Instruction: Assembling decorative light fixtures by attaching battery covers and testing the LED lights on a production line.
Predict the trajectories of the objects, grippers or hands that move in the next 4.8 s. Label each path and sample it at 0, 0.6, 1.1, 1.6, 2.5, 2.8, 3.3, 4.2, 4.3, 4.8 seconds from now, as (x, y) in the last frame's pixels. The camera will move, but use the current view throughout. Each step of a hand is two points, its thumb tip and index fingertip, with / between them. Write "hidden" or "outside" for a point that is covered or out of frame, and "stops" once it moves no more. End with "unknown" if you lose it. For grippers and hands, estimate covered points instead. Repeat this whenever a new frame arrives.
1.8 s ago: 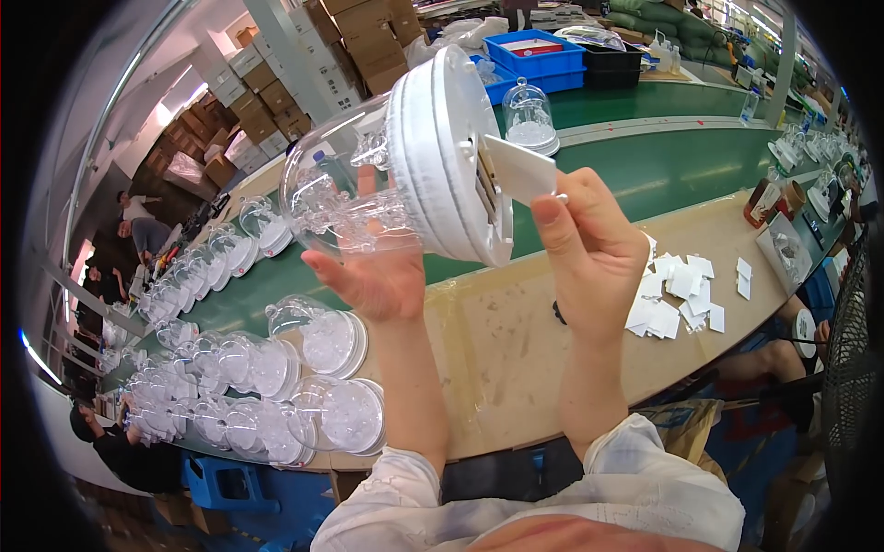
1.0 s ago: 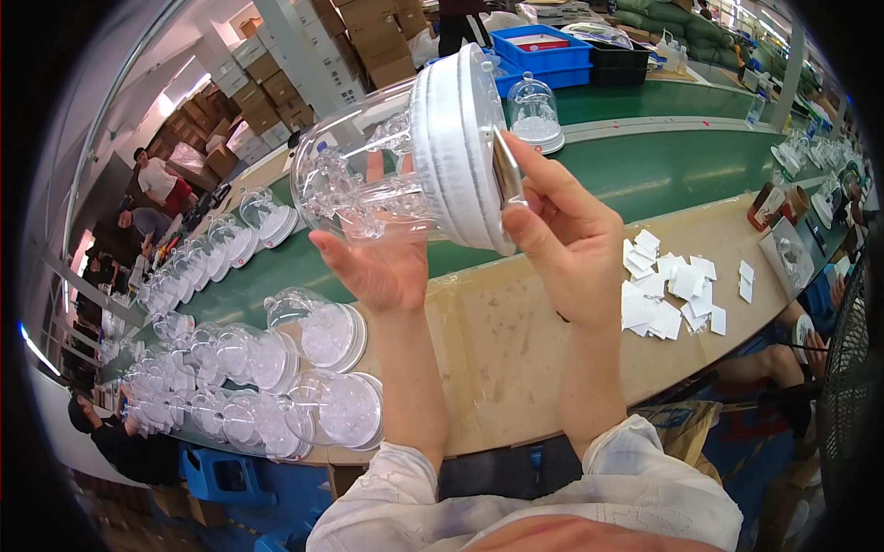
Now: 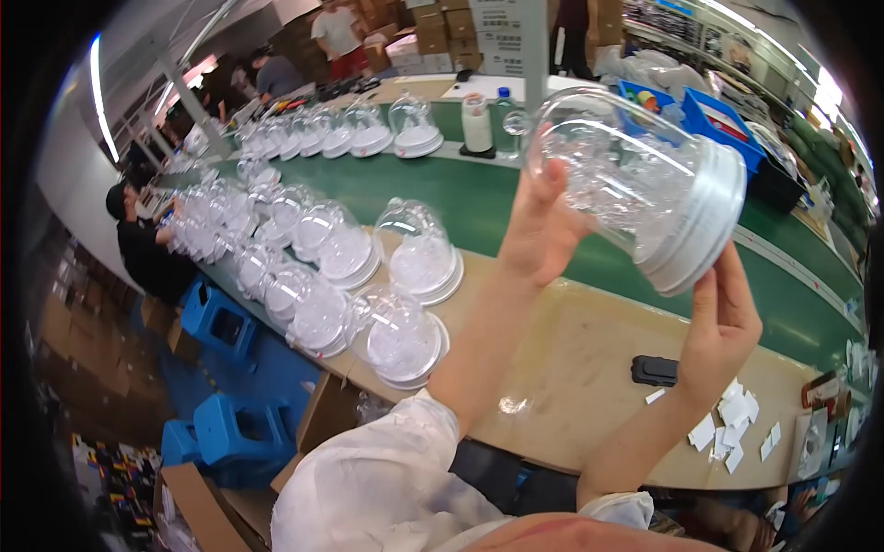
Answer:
clear dome lamp with white base: (635, 182) (623, 173) (604, 162) (592, 160) (623, 175) (622, 175) (616, 161) (604, 192) (601, 200) (598, 237)
white plastic battery cover: hidden hidden hidden (651, 215) (679, 227) (692, 229) hidden hidden hidden hidden
left hand: (554, 165)/(556, 125) (548, 182)/(521, 112) (513, 168)/(515, 109) (469, 158)/(520, 110) (501, 150)/(555, 124) (515, 147)/(560, 131) (514, 150)/(545, 127) (606, 200)/(540, 140) (611, 217)/(553, 148) (602, 243)/(586, 175)
right hand: (705, 266)/(718, 229) (697, 260)/(704, 234) (678, 252)/(693, 220) (630, 273)/(667, 223) (652, 267)/(684, 235) (667, 261)/(697, 235) (644, 260)/(697, 206) (777, 291)/(767, 253) (770, 285)/(757, 251) (743, 264)/(733, 245)

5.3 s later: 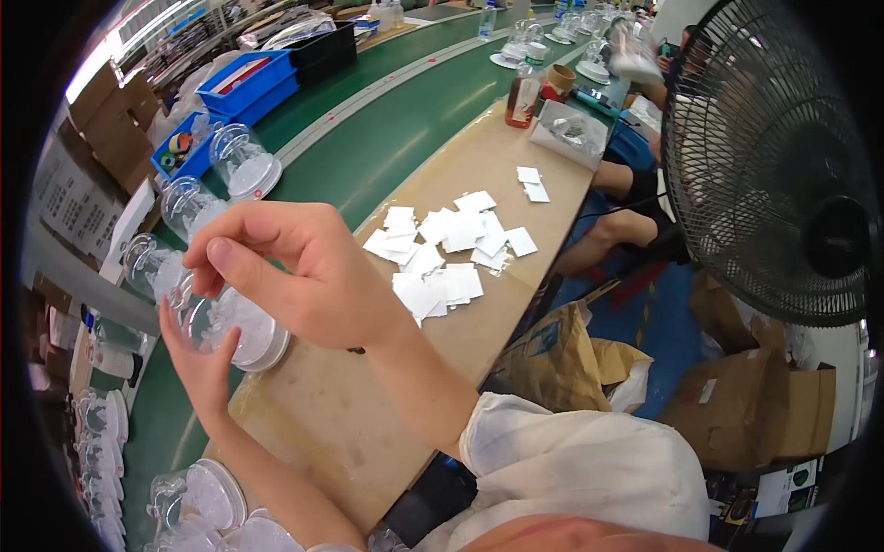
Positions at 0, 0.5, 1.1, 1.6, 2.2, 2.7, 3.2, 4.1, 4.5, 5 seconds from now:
clear dome lamp with white base: (238, 326) (171, 318) (153, 342) (126, 355) (124, 364) (114, 384) (102, 387) (173, 319) (210, 307) (218, 312)
white plastic battery cover: hidden hidden hidden (178, 324) (162, 349) hidden hidden hidden hidden hidden
left hand: (235, 327)/(169, 292) (161, 345)/(117, 333) (152, 429)/(87, 371) (97, 444)/(102, 365) (97, 451)/(90, 371) (106, 468)/(94, 388) (127, 507)/(82, 439) unknown
right hand: (223, 249)/(207, 261) (243, 223)/(246, 202) (232, 219)/(206, 250) (194, 290)/(174, 263) (177, 370)/(134, 327) (168, 309)/(147, 310) (192, 270)/(165, 279) (232, 254)/(211, 252) (260, 259)/(252, 258) (267, 268)/(255, 261)

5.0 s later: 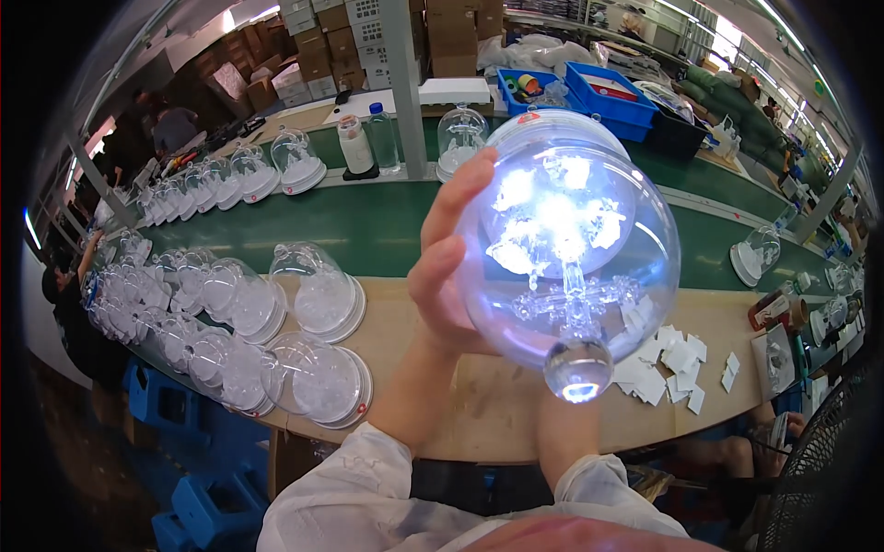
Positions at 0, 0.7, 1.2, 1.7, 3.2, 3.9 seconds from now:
clear dome lamp with white base: (566, 241) (571, 243) (565, 243) (556, 240) (458, 173) (454, 187)
right hand: (577, 247)/(566, 232) (585, 239)/(577, 221) (582, 243)/(576, 222) (571, 244)/(566, 222) (549, 221)/(547, 195) (607, 208)/(549, 171)

